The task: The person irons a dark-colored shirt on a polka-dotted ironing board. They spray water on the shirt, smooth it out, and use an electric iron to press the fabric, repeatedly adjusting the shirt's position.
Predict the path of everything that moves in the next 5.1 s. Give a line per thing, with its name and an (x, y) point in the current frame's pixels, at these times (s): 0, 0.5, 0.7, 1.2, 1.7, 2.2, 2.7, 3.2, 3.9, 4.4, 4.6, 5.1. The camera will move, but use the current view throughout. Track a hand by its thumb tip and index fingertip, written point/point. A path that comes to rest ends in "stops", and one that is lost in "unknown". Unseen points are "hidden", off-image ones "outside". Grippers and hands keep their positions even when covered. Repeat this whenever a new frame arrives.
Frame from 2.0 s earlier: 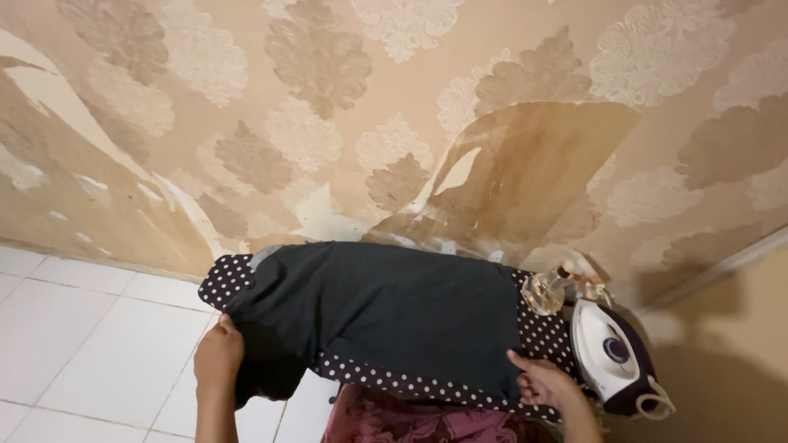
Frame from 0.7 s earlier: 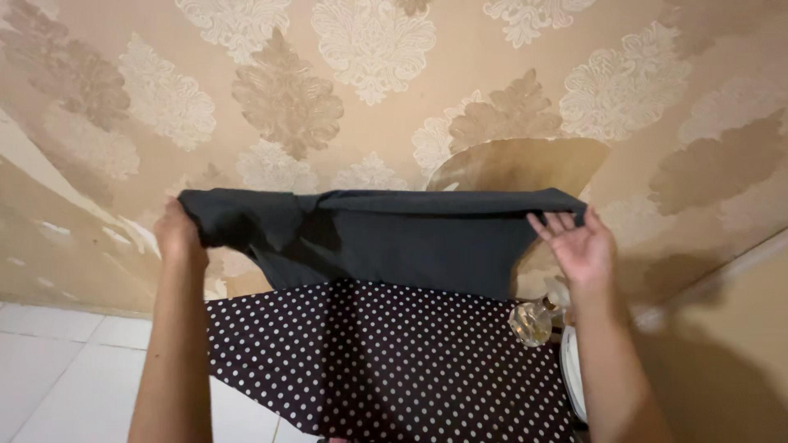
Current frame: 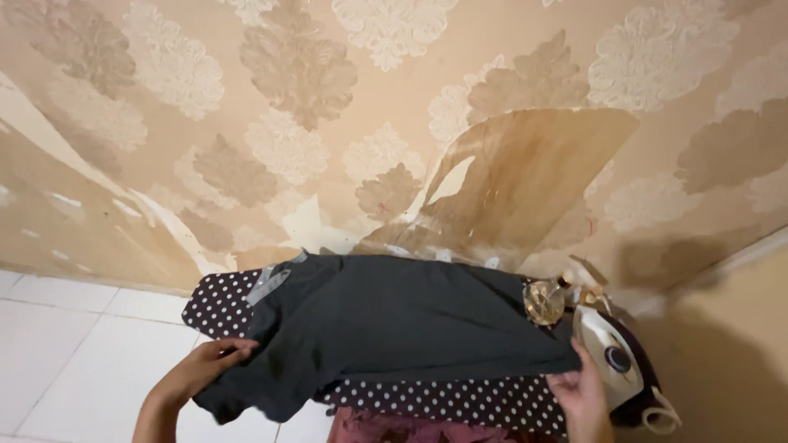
dark gray shirt: (388, 322) (398, 329) (399, 327) (385, 333) (391, 335) (389, 336) (389, 330) (388, 331) (382, 334) stops
left hand: (248, 352)/(257, 348) (251, 299)/(250, 308) (258, 277)/(254, 290) (256, 286)/(238, 295) (247, 295)/(225, 299) (236, 307)/(236, 318) (231, 305)/(229, 316) (230, 323)/(230, 344) (243, 340)/(247, 344) (232, 349)/(224, 352) (247, 350)/(224, 319) (360, 347)/(342, 320)
right hand: (574, 342)/(563, 338) (543, 352)/(572, 343) (536, 334)/(554, 329) (528, 328)/(537, 336) (538, 329)/(533, 348) (529, 343)/(524, 350) (537, 339)/(540, 341) (551, 342)/(548, 346) (544, 368)/(555, 375) (542, 388)/(548, 394) (543, 371)/(545, 374) (537, 364)/(547, 368)

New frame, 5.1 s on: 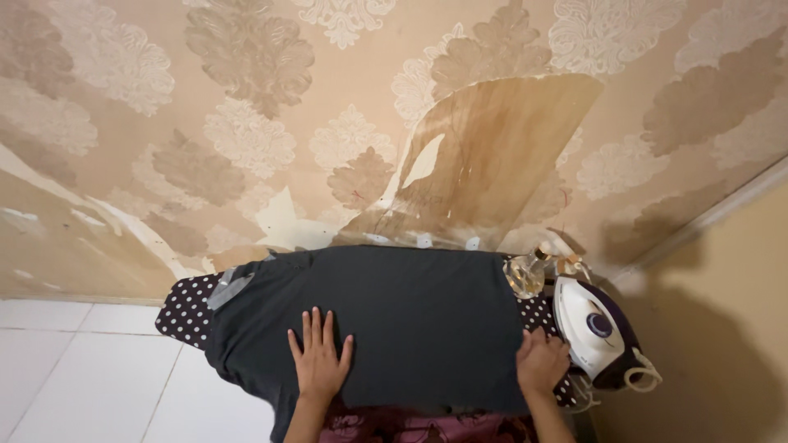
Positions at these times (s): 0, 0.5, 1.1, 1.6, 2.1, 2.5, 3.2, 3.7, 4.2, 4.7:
clear spray bottle: (531, 271) (531, 271) (531, 271) (540, 280) (499, 325) (450, 380) (442, 389) (453, 395) (457, 398) (474, 367)
left hand: (348, 338)/(327, 313) (352, 341)/(328, 313) (351, 343)/(329, 312) (351, 343)/(331, 313) (356, 339)/(332, 310) (446, 404)/(444, 382) (452, 410)/(443, 376) (422, 335)/(428, 307) (440, 332)/(441, 319) (438, 322)/(438, 340)
right hand: (526, 332)/(536, 335) (444, 335)/(448, 313) (526, 262)/(565, 259) (576, 251)/(611, 258) (518, 247)/(488, 262) (466, 287)/(446, 318) (478, 335)/(433, 338) (479, 313)/(437, 330) (474, 315)/(442, 333) (456, 334)/(446, 334)

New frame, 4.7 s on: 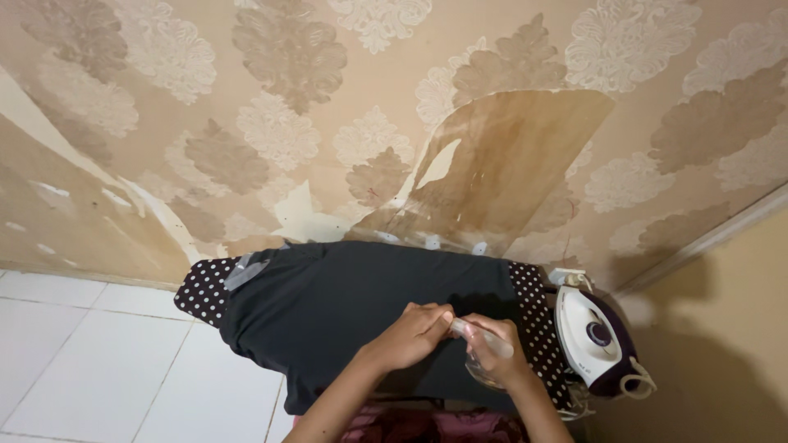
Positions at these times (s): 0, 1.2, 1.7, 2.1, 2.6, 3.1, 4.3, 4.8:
clear spray bottle: (485, 354) (542, 364) (519, 374) (497, 367) (502, 370) (502, 369) (525, 371) (605, 432)
left hand: (452, 312)/(449, 332) (283, 320)/(275, 298) (322, 310)/(317, 297) (467, 350)/(468, 338) (471, 347)/(469, 355) (464, 332)/(463, 358) (392, 337)/(373, 309) (332, 350)/(278, 309)
right hand: (466, 329)/(456, 329) (511, 315)/(503, 329) (502, 326)/(486, 335) (493, 353)/(475, 346) (493, 363)/(483, 344) (490, 359)/(479, 340) (499, 342)/(491, 346) (590, 371)/(576, 371)

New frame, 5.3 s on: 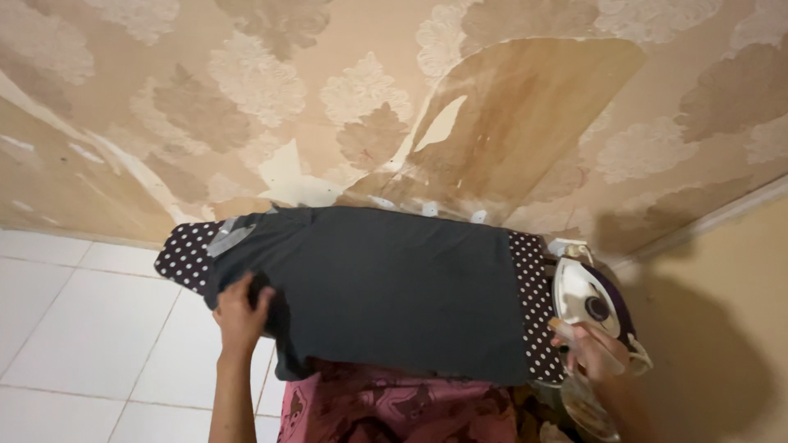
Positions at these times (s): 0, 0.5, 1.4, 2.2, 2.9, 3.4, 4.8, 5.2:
clear spray bottle: (585, 389) (470, 327) (517, 339) (595, 349) (541, 233) (537, 226) (529, 286) (527, 292)
left hand: (275, 296)/(245, 276) (185, 327)/(188, 318) (203, 307)/(204, 300) (278, 281)/(268, 269) (338, 292)/(334, 277) stops
right hand: (578, 328)/(556, 325) (442, 278)/(432, 291) (480, 292)/(471, 308) (599, 288)/(580, 285) (547, 212)/(556, 203) (547, 201)/(554, 198) (519, 240)/(518, 224) (516, 250)/(518, 231)

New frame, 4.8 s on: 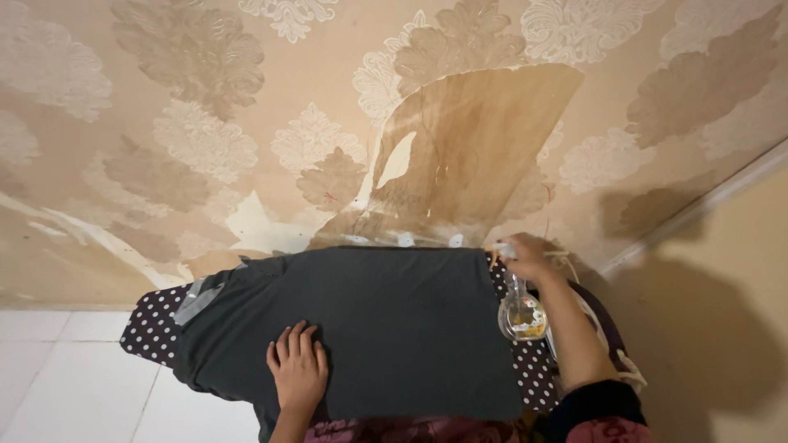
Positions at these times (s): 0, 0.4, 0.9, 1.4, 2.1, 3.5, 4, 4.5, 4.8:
dark gray shirt: (351, 335) (351, 335) (360, 333) (354, 331) (338, 323) (325, 325) stops
left hand: (318, 345)/(311, 329) (318, 342)/(313, 327) (195, 309)/(172, 305) (228, 279)/(219, 281) (173, 265)/(172, 272) (161, 357)/(165, 360) (322, 384)/(321, 372) (345, 388)/(345, 391) (355, 383)/(348, 380)
right hand: (503, 257)/(500, 241) (502, 269)/(501, 248) (483, 286)/(482, 272) (477, 288)/(494, 266) (462, 254)/(469, 239) (490, 324)/(503, 330) (482, 335)/(503, 338) (493, 336)/(501, 342) (494, 338)/(503, 338)

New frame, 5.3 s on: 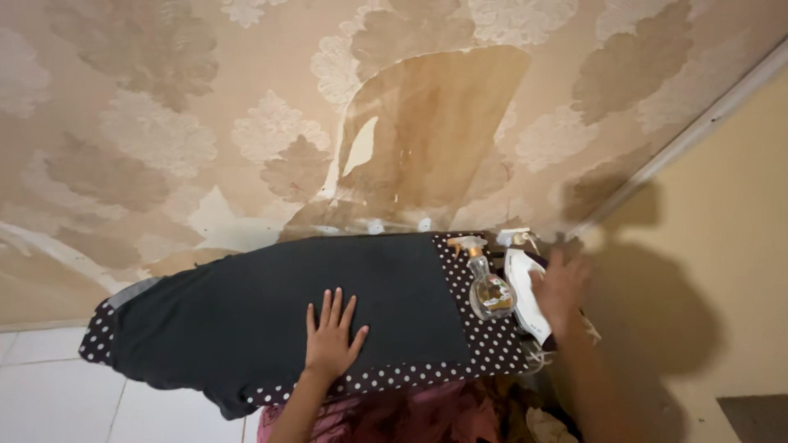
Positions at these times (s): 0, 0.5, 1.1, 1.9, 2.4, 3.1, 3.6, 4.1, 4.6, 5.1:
white and purple electric iron: (537, 295) (547, 299) (469, 305) (369, 287) (360, 272) (390, 291) (408, 262) (428, 293) (430, 328) (422, 311)
left hand: (364, 330)/(351, 297) (365, 328)/(351, 296) (328, 319)/(322, 289) (318, 325)/(303, 301) (307, 323)/(293, 300) (290, 323)/(278, 305) (299, 329)/(286, 310) (296, 337)/(291, 310) stops
right hand: (534, 269)/(554, 248) (557, 291)/(563, 285) (466, 298)/(463, 259) (358, 275)/(348, 253) (323, 263)/(345, 245) (355, 286)/(384, 270) (374, 243)/(401, 239) (394, 281)/(427, 280) (400, 316)/(431, 312) (391, 302)/(416, 288)

